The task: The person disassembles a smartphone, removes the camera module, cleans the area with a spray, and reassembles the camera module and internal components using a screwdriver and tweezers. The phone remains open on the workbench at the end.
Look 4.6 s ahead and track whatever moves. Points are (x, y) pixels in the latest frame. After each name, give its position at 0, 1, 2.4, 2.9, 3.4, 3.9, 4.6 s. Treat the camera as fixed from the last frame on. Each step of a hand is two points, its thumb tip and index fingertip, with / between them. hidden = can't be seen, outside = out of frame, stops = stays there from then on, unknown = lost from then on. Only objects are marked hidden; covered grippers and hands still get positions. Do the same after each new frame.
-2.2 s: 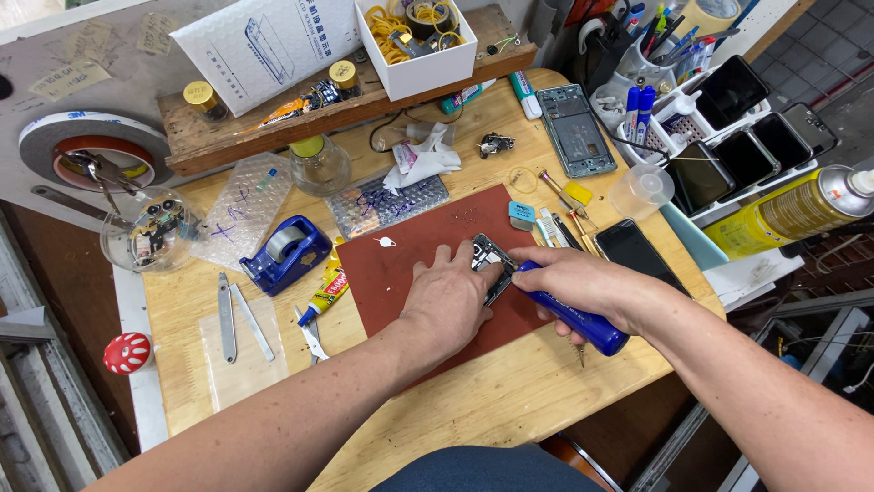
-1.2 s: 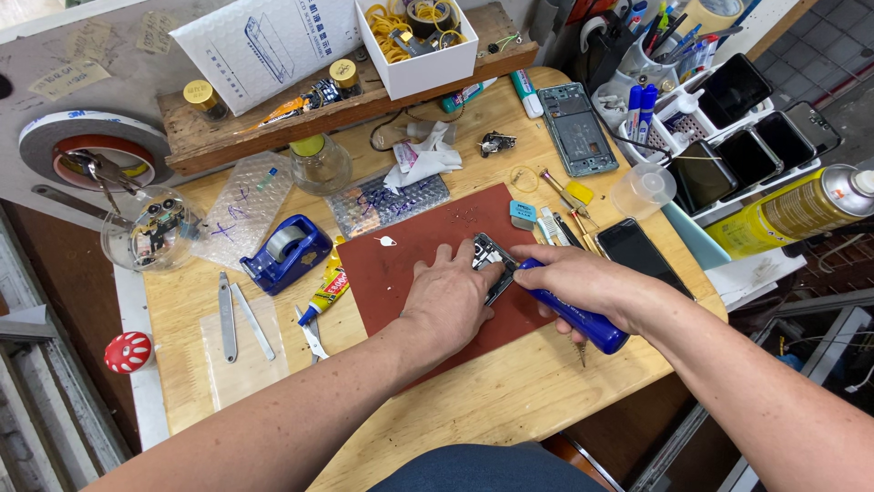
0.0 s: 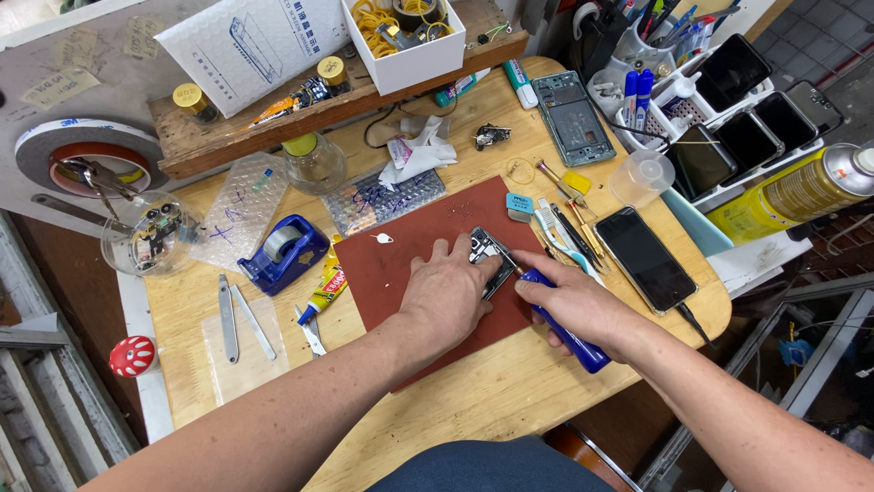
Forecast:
blue-handled screwdriver: (557, 316) (590, 356) (537, 331) (545, 329) (572, 305) (576, 309) (543, 303)
opened smartphone with exposed internals: (475, 273) (475, 273) (460, 292) (464, 291) (472, 287) (462, 281) (457, 266)
left hand: (483, 310)/(493, 264) (437, 306)/(431, 306) (502, 288)/(455, 237) (504, 289)/(462, 240) (507, 288)/(463, 248) (468, 330)/(405, 297) (440, 332)/(391, 290)
right hand: (515, 285)/(516, 255) (526, 337)/(491, 303) (499, 296)/(499, 263) (508, 296)/(508, 265) (528, 284)/(516, 254) (526, 309)/(501, 273) (492, 306)/(466, 273)

